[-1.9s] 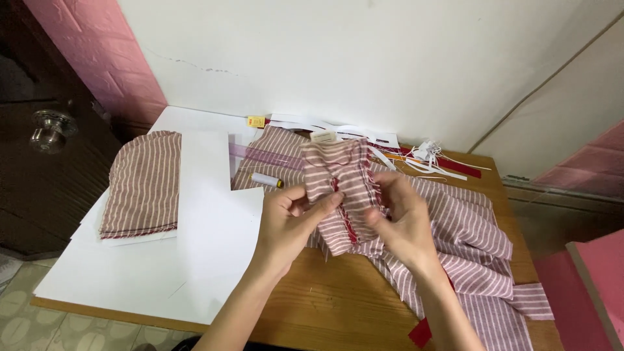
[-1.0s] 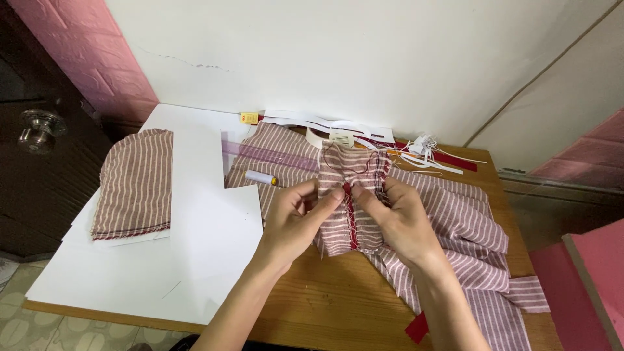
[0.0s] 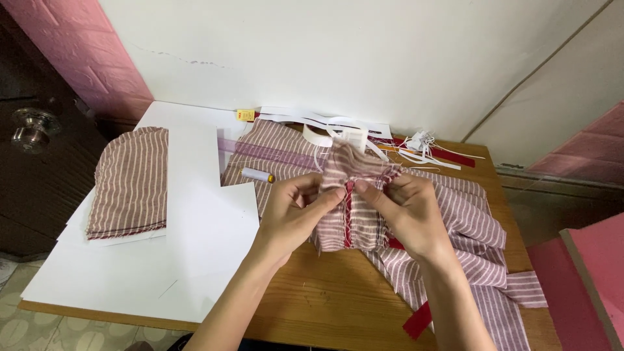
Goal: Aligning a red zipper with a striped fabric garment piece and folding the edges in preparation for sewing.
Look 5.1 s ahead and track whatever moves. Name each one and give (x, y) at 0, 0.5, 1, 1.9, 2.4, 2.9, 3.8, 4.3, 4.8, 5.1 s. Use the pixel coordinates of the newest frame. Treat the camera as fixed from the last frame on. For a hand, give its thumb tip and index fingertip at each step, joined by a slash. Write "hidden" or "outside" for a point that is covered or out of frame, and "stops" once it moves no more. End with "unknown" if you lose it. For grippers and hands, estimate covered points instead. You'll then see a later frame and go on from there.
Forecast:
striped fabric strip with red zipper: (351, 203) (343, 204) (349, 210) (352, 225) (357, 232) (354, 219) (348, 207) (341, 204) (340, 207) (341, 212)
yellow paper zipper tag: (353, 139) hidden hidden (360, 178) (370, 182) (348, 163) (337, 148) (331, 140) stops
left hand: (348, 192)/(341, 198) (339, 177)/(338, 192) (343, 182)/(342, 192) (338, 204)/(336, 197) (342, 211)/(343, 204) (345, 194)/(344, 194) (342, 183)/(334, 178) (334, 181)/(318, 167) (340, 181)/(338, 184) (339, 187)/(335, 194)
right hand: (351, 181)/(367, 204) (341, 197)/(354, 209) (347, 195)/(352, 192) (371, 215)/(378, 195) (373, 217)/(375, 212) (360, 182)/(361, 176) (352, 194)/(367, 163) (354, 192)/(370, 180) (349, 197)/(358, 189) (348, 198)/(359, 186)

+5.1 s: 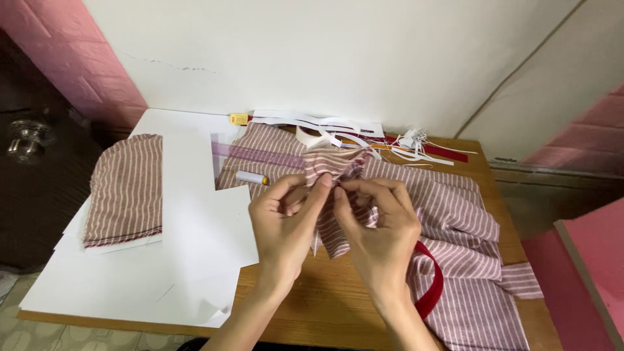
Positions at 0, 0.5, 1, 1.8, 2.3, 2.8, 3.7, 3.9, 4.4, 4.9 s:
striped fabric strip with red zipper: (331, 210) (323, 200) (319, 196) (322, 196) (313, 195) (313, 203) (340, 232) (344, 233) (362, 240) (370, 246)
yellow paper zipper tag: (317, 140) (306, 157) (305, 167) (312, 172) (275, 155) (280, 175) (375, 270) (387, 262) (413, 250) (418, 255)
left hand: (328, 185)/(325, 192) (321, 184)/(314, 183) (314, 186)/(297, 216) (320, 189)/(315, 204) (302, 175)/(301, 166) (310, 194)/(311, 185) (345, 273)/(352, 257) (359, 275)/(361, 257) (370, 263)/(364, 257) (352, 255)/(347, 257)
right hand: (339, 196)/(348, 184) (318, 206)/(330, 195) (319, 206)/(324, 198) (325, 209)/(330, 196) (329, 211)/(334, 199) (320, 222)/(328, 200) (425, 264)/(377, 236) (373, 274)/(384, 223) (402, 259)/(420, 222) (400, 260)/(434, 233)

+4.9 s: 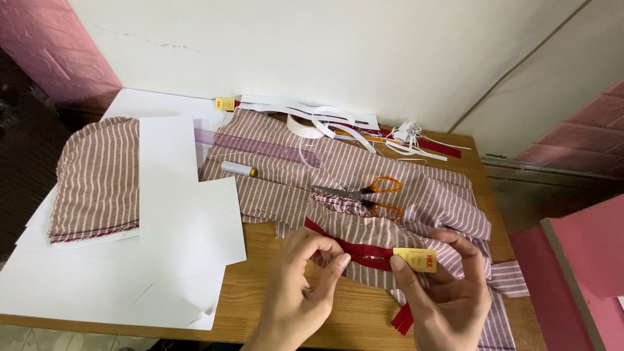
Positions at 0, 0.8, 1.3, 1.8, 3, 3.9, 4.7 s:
striped fabric strip with red zipper: (366, 249) (393, 201) (453, 80) (321, 117) (337, 202) (307, 207) (329, 213)
yellow paper zipper tag: (415, 259) (441, 141) outside hidden (208, 171) (252, 166) hidden
left hand: (347, 259)/(341, 260) (408, 158)/(414, 163) outside (115, 29)/(114, 18) (218, 169)/(231, 173) (284, 207)/(230, 154) (315, 203)/(314, 219)
right hand: (396, 263)/(433, 236) (441, 171)/(483, 85) (401, 178)/(399, 158) (508, 169)/(493, 145) (503, 237)/(511, 201) (308, 222)/(303, 208) (325, 194)/(324, 195)

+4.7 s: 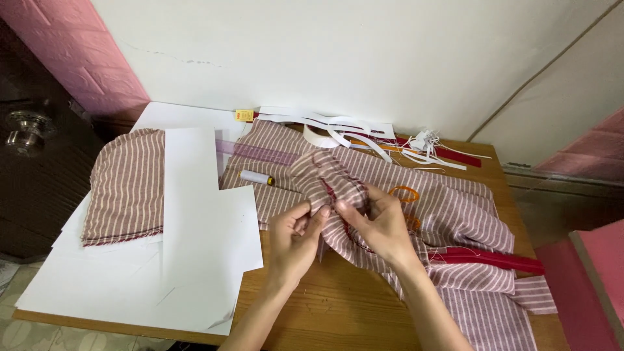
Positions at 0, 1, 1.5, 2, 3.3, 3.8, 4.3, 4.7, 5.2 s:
striped fabric strip with red zipper: (341, 219) (346, 217) (338, 216) (328, 219) (327, 230) (314, 229) (314, 227) (315, 217) (308, 221)
yellow paper zipper tag: hidden (313, 135) (312, 136) hidden (244, 212) (225, 213) (228, 206) (230, 201) (223, 196)
left hand: (328, 209)/(327, 226) (337, 200)/(332, 199) (323, 190)/(318, 210) (329, 182)/(318, 199) (287, 234)/(285, 268) (269, 227)/(256, 273) (274, 230)/(266, 276) (278, 220)/(273, 246) (283, 231)/(279, 228)
right hand: (337, 201)/(337, 202) (348, 194)/(351, 191) (344, 198)/(336, 196) (340, 208)/(334, 201) (301, 248)/(304, 245) (288, 246)/(296, 237) (307, 243)/(311, 241) (292, 238)/(300, 233) (293, 232)/(318, 193)

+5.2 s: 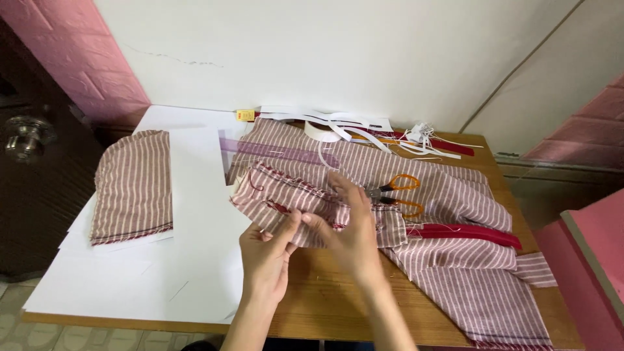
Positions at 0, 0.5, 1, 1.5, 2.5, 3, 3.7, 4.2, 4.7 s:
striped fabric strip with red zipper: (320, 207) (322, 215) (329, 213) (326, 189) (350, 193) (341, 195) (339, 193) (362, 196) (364, 198)
yellow paper zipper tag: (237, 185) hidden hidden hidden (254, 195) (261, 193) (274, 172) (283, 185) (287, 190)
left hand: (297, 216)/(291, 215) (313, 215)/(294, 224) (304, 191)/(295, 193) (284, 178)/(275, 180) (290, 197)/(286, 194) (292, 200)/(290, 195) (283, 201)/(275, 178) (284, 194)/(277, 185) (282, 199)/(282, 193)
right hand: (306, 218)/(328, 180) (314, 204)/(314, 209) (343, 226)/(343, 219) (404, 211)/(410, 207) (416, 196)/(417, 190) (331, 182)/(320, 167) (319, 193)/(315, 184) (313, 216)/(300, 196) (310, 217)/(296, 201)

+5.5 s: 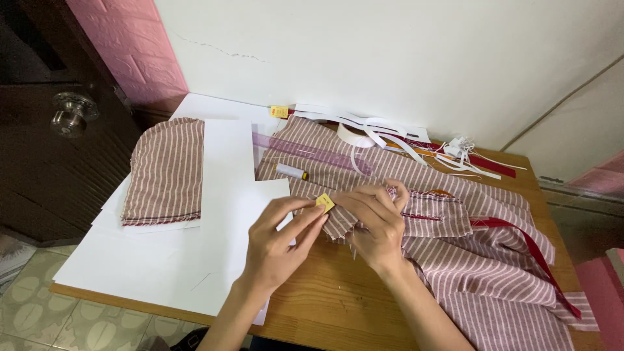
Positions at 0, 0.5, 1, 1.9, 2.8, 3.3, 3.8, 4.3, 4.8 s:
striped fabric strip with red zipper: (409, 214) (404, 213) (400, 213) (392, 212) (391, 213) (391, 214) (384, 211) (373, 207) (350, 206)
yellow paper zipper tag: (325, 203) (325, 198) hidden hidden (309, 207) (283, 160) (264, 127) (272, 129) (272, 129)
left hand: (318, 214)/(324, 208) (319, 209)/(322, 201) (314, 206)/(322, 205) (310, 210)/(315, 212) (307, 214)/(321, 205) (302, 215)/(322, 217) (272, 134)/(268, 120) (331, 190)/(312, 175) (324, 199)/(310, 176)
right hand: (358, 216)/(335, 202) (356, 218)/(332, 197) (353, 220)/(327, 203) (343, 234)/(324, 214) (348, 234)/(325, 210) (350, 238)/(321, 214) (338, 219)/(316, 198) (317, 193)/(316, 171) (357, 213)/(366, 202)

